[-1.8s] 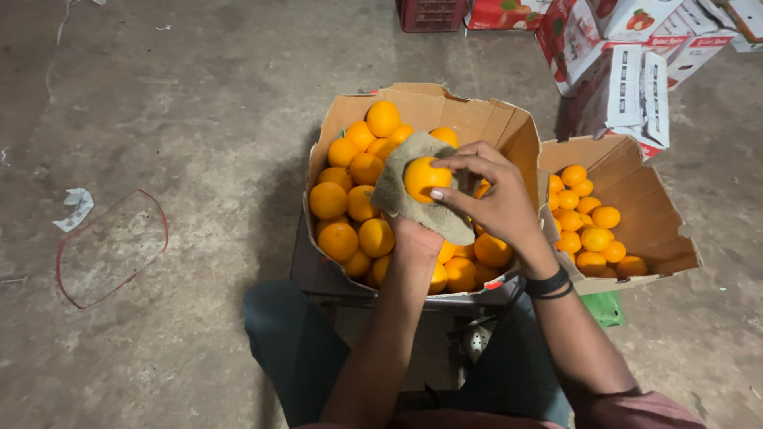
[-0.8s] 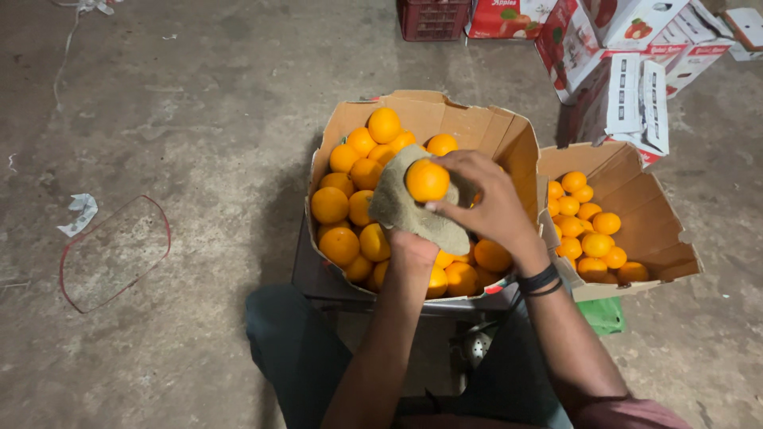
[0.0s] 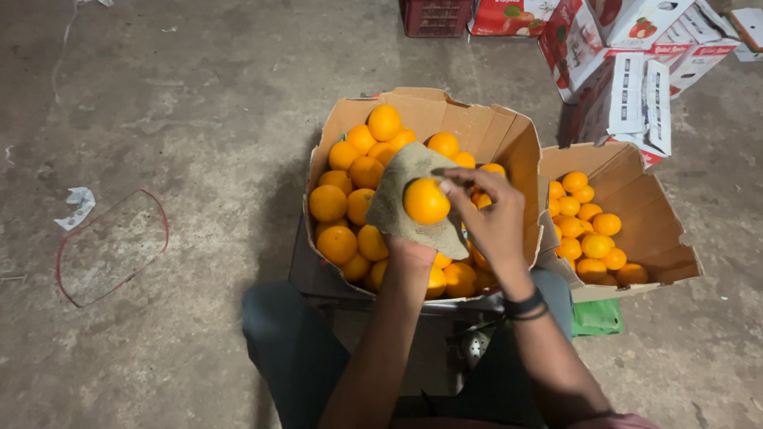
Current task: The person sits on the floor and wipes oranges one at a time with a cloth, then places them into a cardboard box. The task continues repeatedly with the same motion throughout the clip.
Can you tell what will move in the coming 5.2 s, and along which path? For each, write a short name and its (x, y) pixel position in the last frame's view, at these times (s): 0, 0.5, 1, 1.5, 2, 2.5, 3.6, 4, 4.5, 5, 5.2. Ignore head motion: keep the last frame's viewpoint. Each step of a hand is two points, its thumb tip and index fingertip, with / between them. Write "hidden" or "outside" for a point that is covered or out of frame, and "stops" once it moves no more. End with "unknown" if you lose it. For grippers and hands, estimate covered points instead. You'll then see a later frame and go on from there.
orange: (426, 201) (429, 205) (432, 189) (434, 187) (432, 209) (429, 207) (439, 192) (423, 202) (425, 209) (438, 190) (432, 204)
left hand: (392, 183)/(418, 165) (395, 185)/(421, 166) (397, 182)/(421, 162) (394, 181)/(420, 163) (395, 181)/(426, 161) (398, 185)/(426, 169) (392, 188)/(419, 164) (397, 188)/(424, 168) (406, 187)/(434, 178) (391, 190)/(423, 164) (398, 190)/(426, 170)
right hand: (448, 192)/(451, 174) (433, 231)/(427, 180) (428, 216)/(438, 166) (441, 187)/(447, 158) (439, 196)/(428, 190) (431, 220)/(423, 179) (430, 211)/(438, 168) (446, 191)/(443, 162) (433, 224)/(421, 184) (430, 216)/(440, 165) (430, 227)/(426, 178)

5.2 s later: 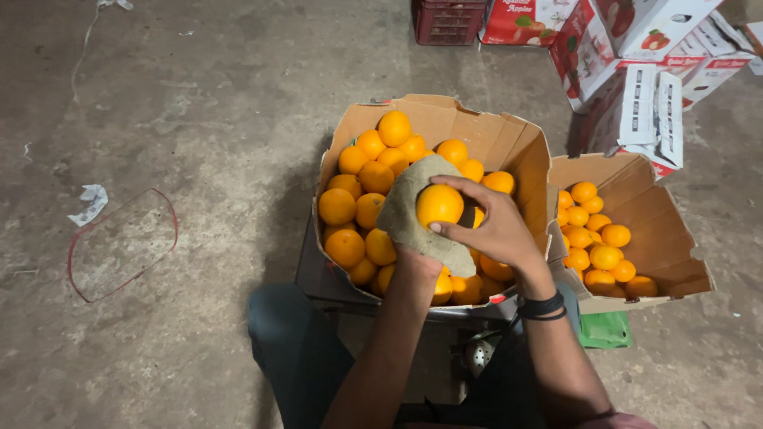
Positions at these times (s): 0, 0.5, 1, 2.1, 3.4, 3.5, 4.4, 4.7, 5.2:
orange: (439, 207) (448, 195) (436, 211) (438, 202) (443, 196) (439, 204) (447, 207) (456, 193) (457, 202)
left hand: (405, 192)/(433, 174) (401, 188)/(430, 167) (404, 191)/(434, 173) (409, 185)/(441, 173) (407, 186)/(434, 168) (405, 186)/(432, 170) (411, 183)/(440, 172) (422, 174)/(447, 165) (414, 186)/(453, 172)
right hand: (436, 230)/(434, 181) (443, 216)/(453, 171) (454, 198)/(444, 179) (447, 222)/(451, 185) (449, 222)/(435, 187) (451, 231)/(427, 205) (453, 236)/(455, 188) (452, 218)/(471, 177) (463, 229)/(471, 186)

